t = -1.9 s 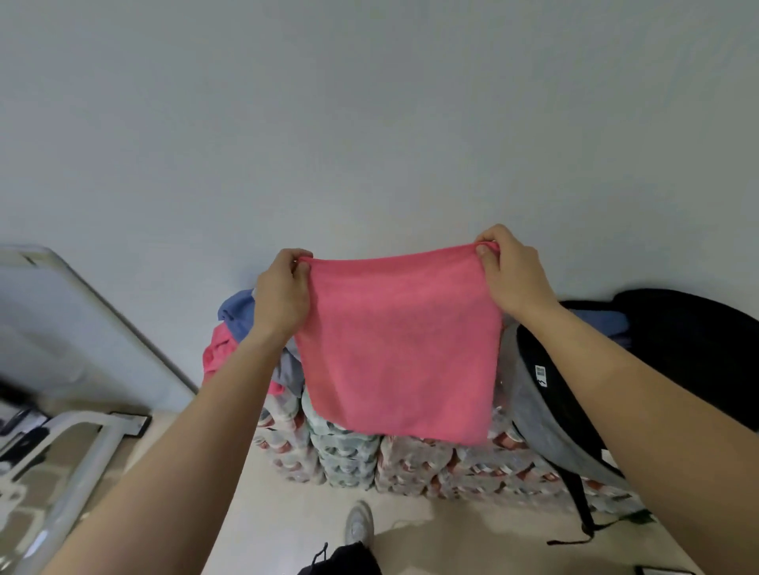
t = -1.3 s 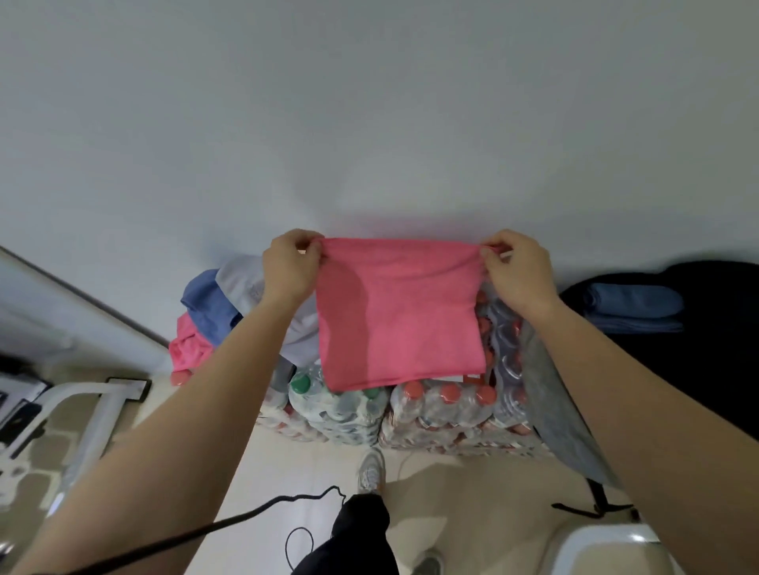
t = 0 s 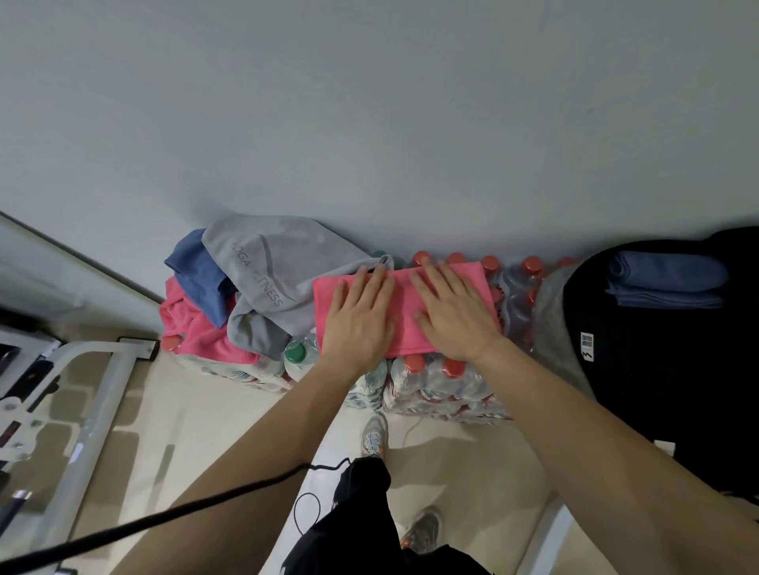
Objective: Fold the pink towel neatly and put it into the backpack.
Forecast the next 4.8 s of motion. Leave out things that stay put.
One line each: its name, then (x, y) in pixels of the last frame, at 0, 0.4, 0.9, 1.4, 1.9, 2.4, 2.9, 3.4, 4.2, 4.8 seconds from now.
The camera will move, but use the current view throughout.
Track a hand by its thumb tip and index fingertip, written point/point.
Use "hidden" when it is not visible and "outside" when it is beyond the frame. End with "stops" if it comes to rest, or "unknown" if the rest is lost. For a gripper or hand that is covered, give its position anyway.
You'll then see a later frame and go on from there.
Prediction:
pink towel: (406, 311) (403, 311) (395, 314) (392, 300) (450, 310) (463, 312) (443, 310) (447, 316) (456, 334) (451, 333)
left hand: (389, 319)/(386, 282) (388, 311)/(379, 276) (332, 294)/(321, 292) (346, 250)/(334, 258) (462, 251)/(449, 259) (457, 275)/(462, 275) (415, 291)/(424, 275) (420, 299)/(412, 273) (437, 308)/(415, 283) (417, 313)/(407, 315)
right hand: (417, 311)/(416, 271) (415, 315)/(419, 271) (405, 336)/(400, 281) (397, 331)/(404, 274) (490, 356)/(481, 321) (491, 329)/(486, 292) (449, 294)/(454, 261) (452, 303)/(437, 258) (484, 307)/(493, 302) (490, 308)/(480, 289)

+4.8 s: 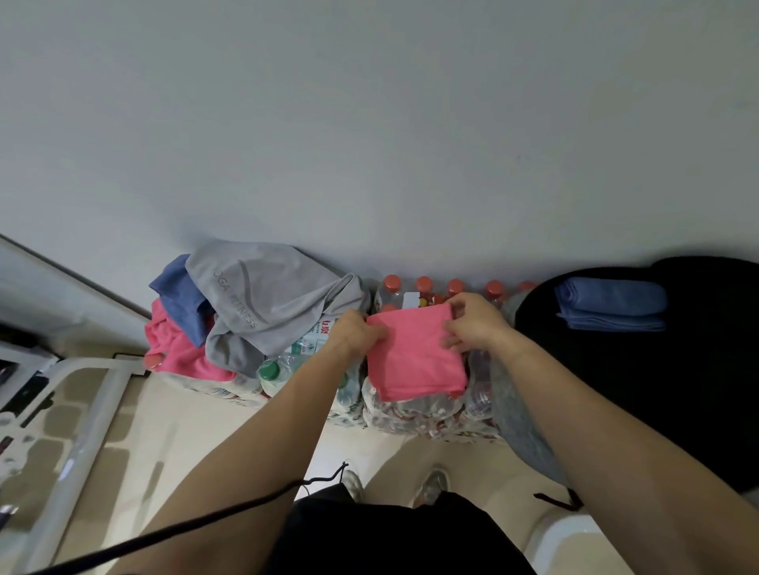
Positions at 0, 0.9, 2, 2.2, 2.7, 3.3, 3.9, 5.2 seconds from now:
pink towel: (415, 352) (409, 339) (413, 343) (413, 343) (410, 352) (580, 346) (605, 354) (615, 345)
left hand: (383, 333)/(375, 335) (373, 358)/(376, 351) (400, 323)/(397, 300) (401, 323)/(397, 303) (395, 359)/(392, 322) (562, 342)/(549, 320) (597, 350)/(561, 329) (523, 302)/(541, 290)
right hand: (452, 329)/(443, 312) (431, 339)/(443, 347) (421, 325)/(420, 306) (421, 326)/(422, 310) (420, 366)/(425, 335) (615, 356)/(649, 339) (598, 402)/(602, 354) (583, 327)/(600, 291)

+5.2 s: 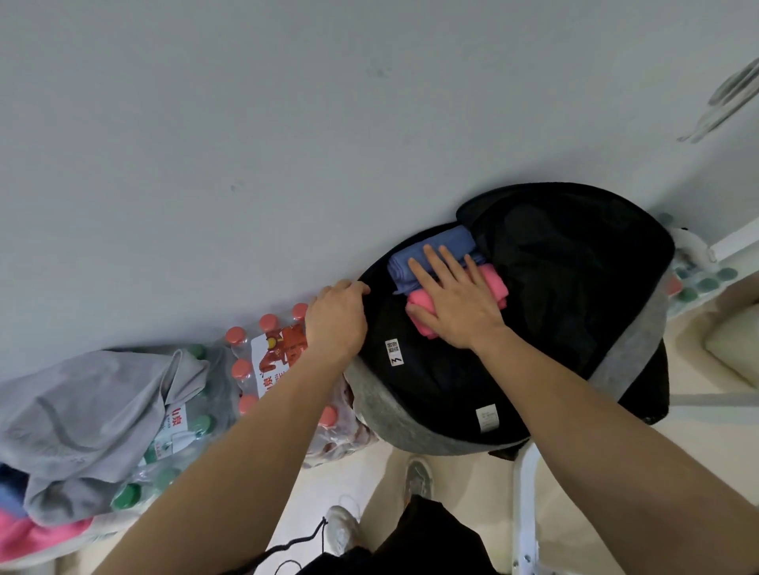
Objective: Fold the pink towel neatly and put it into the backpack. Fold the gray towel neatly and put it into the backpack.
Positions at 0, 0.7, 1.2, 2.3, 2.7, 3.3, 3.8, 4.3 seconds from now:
pink towel: (458, 301) (470, 292) stops
gray towel: (89, 424) (89, 424) (87, 408) (73, 416) (94, 419) (27, 376) (20, 374) (48, 374)
left hand: (350, 306)/(365, 284) (320, 304)/(318, 288) (74, 445)/(81, 430) (37, 460)/(38, 456) outside/(8, 412) outside outside outside
right hand: (412, 304)/(420, 261) (353, 301)/(359, 260) (156, 399)/(147, 367) (145, 421)/(123, 419) (60, 408)/(72, 413) (98, 314)/(93, 328) (53, 338)/(48, 345) (122, 346)/(107, 340)

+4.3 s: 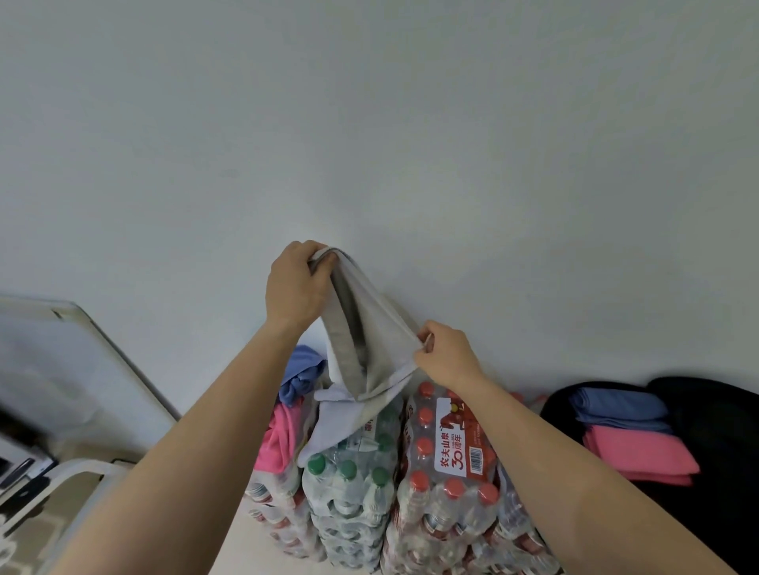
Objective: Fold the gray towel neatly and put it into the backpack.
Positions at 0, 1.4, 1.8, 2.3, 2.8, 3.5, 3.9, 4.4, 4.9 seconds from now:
gray towel: (362, 350) (396, 380) (384, 352) (402, 360) (385, 380) (388, 387) (388, 386) (389, 392) (390, 403)
left hand: (327, 252)/(330, 259) (393, 326)/(392, 322) (366, 296)/(363, 292) (364, 340)/(351, 347) (372, 378)/(366, 382) (383, 385)/(381, 382) (377, 387)/(381, 380) (385, 394)/(386, 388) (370, 390)/(374, 385)
right hand: (422, 355)/(417, 346) (418, 339)/(413, 339) (434, 347)/(430, 348) (466, 324)/(473, 336) (415, 393)/(401, 382) (391, 387)/(391, 384) (389, 388)/(388, 387) (388, 388)/(387, 387) (393, 375)/(385, 379)

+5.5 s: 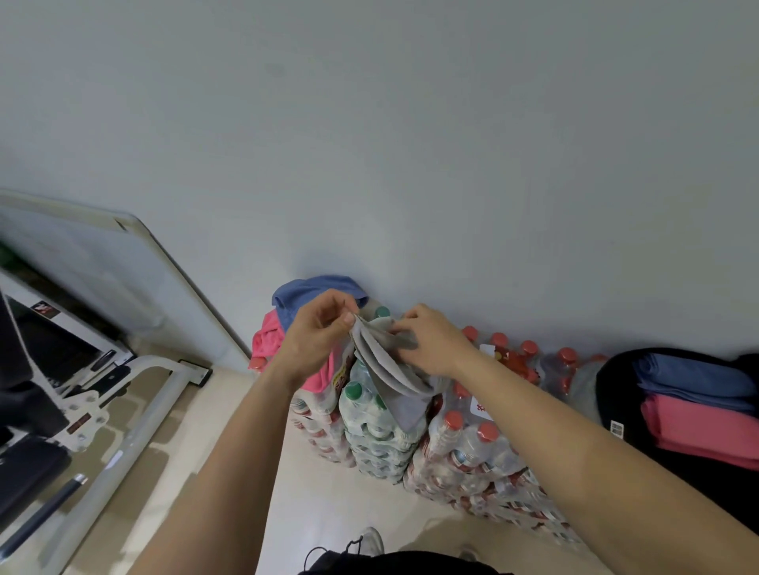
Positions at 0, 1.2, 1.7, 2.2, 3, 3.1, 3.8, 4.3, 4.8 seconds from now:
gray towel: (391, 370) (401, 329) (452, 276) (460, 296) (450, 326) (441, 346) (440, 334) (435, 361) (433, 366)
left hand: (350, 316)/(357, 316) (327, 263)/(331, 259) (355, 222)/(358, 213) (365, 214)/(371, 216) (360, 224)/(367, 225) (363, 234)/(369, 237) (376, 263)/(381, 263) (366, 354)/(364, 345) (366, 375)/(368, 374)
right hand: (394, 350)/(388, 335) (503, 326)/(503, 334) (562, 208)/(551, 201) (592, 223)/(577, 225) (569, 248)/(558, 248) (558, 260)/(549, 262) (525, 289)/(520, 287) (507, 381)/(504, 368) (501, 405)/(493, 393)

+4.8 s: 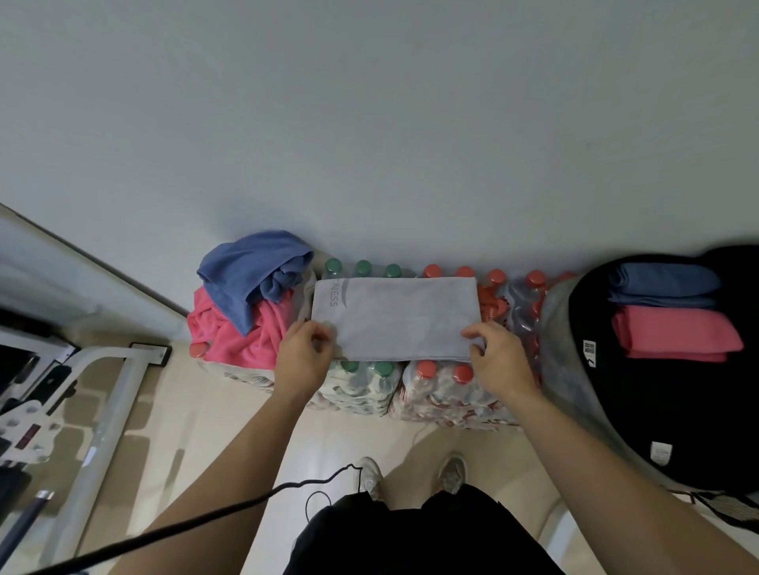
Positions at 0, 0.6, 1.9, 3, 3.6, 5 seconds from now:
gray towel: (397, 319) (396, 319) (412, 312) (447, 316) (448, 319) (463, 325)
left hand: (325, 343)/(328, 341) (380, 313)/(362, 280) (393, 262)/(384, 260) (424, 309)/(431, 292) (431, 317)/(429, 293) (458, 315)/(447, 283)
right hand: (474, 347)/(464, 335) (416, 327)/(422, 286) (408, 336)/(410, 291) (455, 316)/(460, 282) (453, 293)/(451, 272) (470, 317)/(476, 282)

